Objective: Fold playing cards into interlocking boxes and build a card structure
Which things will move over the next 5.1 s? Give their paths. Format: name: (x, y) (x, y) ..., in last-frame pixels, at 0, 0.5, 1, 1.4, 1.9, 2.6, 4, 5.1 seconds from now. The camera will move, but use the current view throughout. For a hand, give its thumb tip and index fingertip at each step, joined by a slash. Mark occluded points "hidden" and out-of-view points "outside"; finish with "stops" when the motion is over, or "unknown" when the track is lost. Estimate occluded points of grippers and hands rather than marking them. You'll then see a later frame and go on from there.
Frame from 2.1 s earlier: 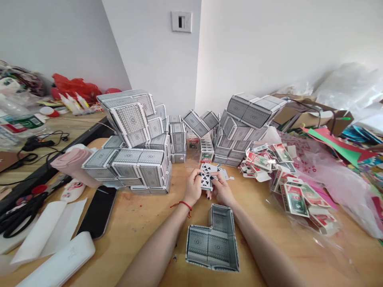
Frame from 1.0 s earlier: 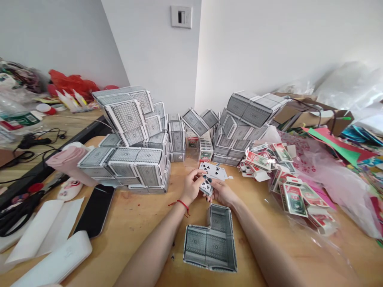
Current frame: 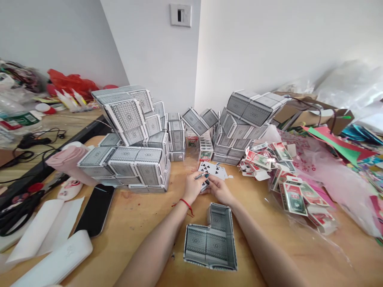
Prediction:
folded playing card unit: (205, 184) (204, 183) (207, 180) (205, 175) (210, 171) (210, 172) (212, 174) (213, 177)
left hand: (207, 177)/(208, 176) (206, 175)/(207, 178) (205, 173)/(208, 177) (203, 174)/(205, 168) (206, 178)/(209, 168) (203, 178)/(210, 169) (211, 183)/(208, 179) (208, 187)/(210, 186)
right hand: (207, 181)/(202, 180) (206, 183)/(201, 181) (204, 184)/(203, 180) (208, 178)/(208, 174) (211, 178)/(212, 168) (211, 178)/(210, 168) (220, 172)/(215, 169) (217, 173)/(215, 170)

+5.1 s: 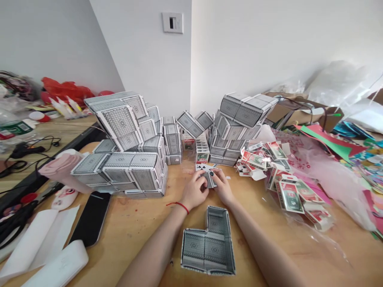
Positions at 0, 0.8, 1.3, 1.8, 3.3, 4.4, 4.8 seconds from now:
left hand: (205, 189)/(207, 189) (207, 191)/(207, 192) (208, 192)/(207, 194) (208, 192)/(208, 194) (207, 190)/(208, 174) stops
right hand: (213, 175)/(212, 172) (213, 179)/(210, 173) (213, 181)/(212, 176) (211, 181)/(213, 174) (210, 186)/(209, 171) (210, 179)/(208, 185) (209, 179)/(211, 190)

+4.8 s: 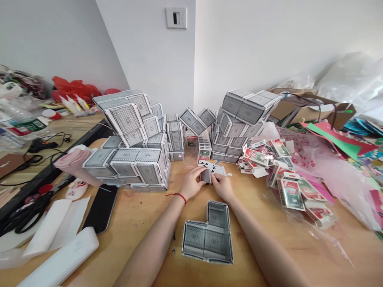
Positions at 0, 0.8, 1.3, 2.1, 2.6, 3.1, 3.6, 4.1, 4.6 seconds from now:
folded playing card unit: (206, 175) (205, 173) (206, 175) (204, 180) (201, 181) (196, 192) stops
left hand: (204, 183)/(207, 169) (203, 180)/(205, 167) (204, 183)/(207, 170) (203, 174)/(201, 176) (194, 168)/(196, 177) (198, 175)/(199, 176) (198, 174)/(197, 169) (193, 172)/(193, 167) (193, 172)/(194, 167)

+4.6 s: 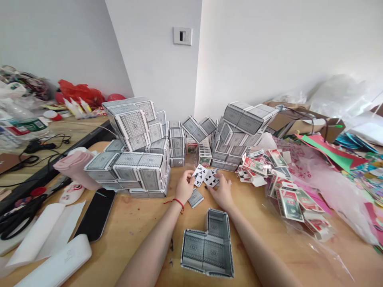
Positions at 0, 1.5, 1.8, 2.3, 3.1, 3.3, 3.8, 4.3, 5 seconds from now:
clubs playing card: (211, 178) (210, 179) (212, 175) (207, 181) (207, 180) (206, 181) (207, 183) stops
left hand: (194, 178)/(194, 174) (197, 177)/(196, 181) (194, 176)/(194, 176) (198, 179)/(200, 178) (199, 179)/(200, 181) (199, 179)/(199, 182) (200, 181)/(201, 183) (202, 182)/(204, 183) (205, 184)/(203, 186)
right hand: (209, 186)/(215, 173) (216, 179)/(216, 177) (220, 177)/(221, 178) (214, 181)/(216, 179) (213, 180)/(212, 185) (212, 181)/(213, 187) (211, 182)/(210, 183) (213, 182)/(211, 182) (210, 184)/(208, 185)

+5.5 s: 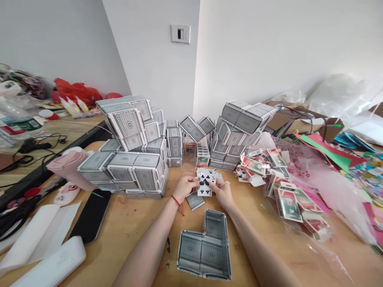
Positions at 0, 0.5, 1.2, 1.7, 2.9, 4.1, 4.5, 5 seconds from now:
clubs playing card: (205, 187) (204, 188) (205, 186) (204, 180) (210, 180) (208, 178) (208, 180) (208, 185)
left hand: (202, 182)/(198, 187) (199, 179)/(199, 186) (203, 181)/(201, 191) (199, 179)/(199, 188) (207, 187)/(210, 180) (204, 185)/(203, 189) (204, 184)/(205, 189) (205, 186)/(206, 192)
right hand: (209, 183)/(207, 184) (206, 185)/(205, 185) (209, 182)/(207, 181) (210, 183)/(204, 180) (214, 180)/(212, 175) (211, 184)/(209, 179) (217, 176)/(208, 179) (211, 180)/(207, 185)

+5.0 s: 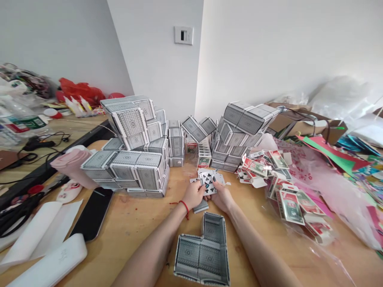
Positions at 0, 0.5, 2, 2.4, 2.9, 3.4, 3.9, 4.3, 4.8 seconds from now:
black-suit playing card: (205, 185) (205, 186) (204, 189) (203, 189) (204, 194) (202, 196) (202, 189) (203, 189) (205, 178)
clubs playing card: (209, 186) (208, 187) (205, 190) (204, 190) (205, 195) (203, 196) (204, 189) (204, 189) (207, 178)
left hand: (207, 187)/(207, 192) (205, 185)/(204, 192) (199, 182)/(202, 180) (198, 182)/(202, 181) (201, 186)/(205, 192) (200, 184)/(202, 179) (207, 185)/(206, 184) (205, 182)/(206, 186) (206, 185)/(204, 178)
right hand: (213, 180)/(209, 185) (212, 182)/(210, 182) (210, 184)/(206, 178) (210, 184)/(206, 181) (211, 182)/(208, 185) (208, 190)/(203, 191) (205, 189)/(201, 188) (204, 190)/(200, 185) (212, 182)/(211, 180)

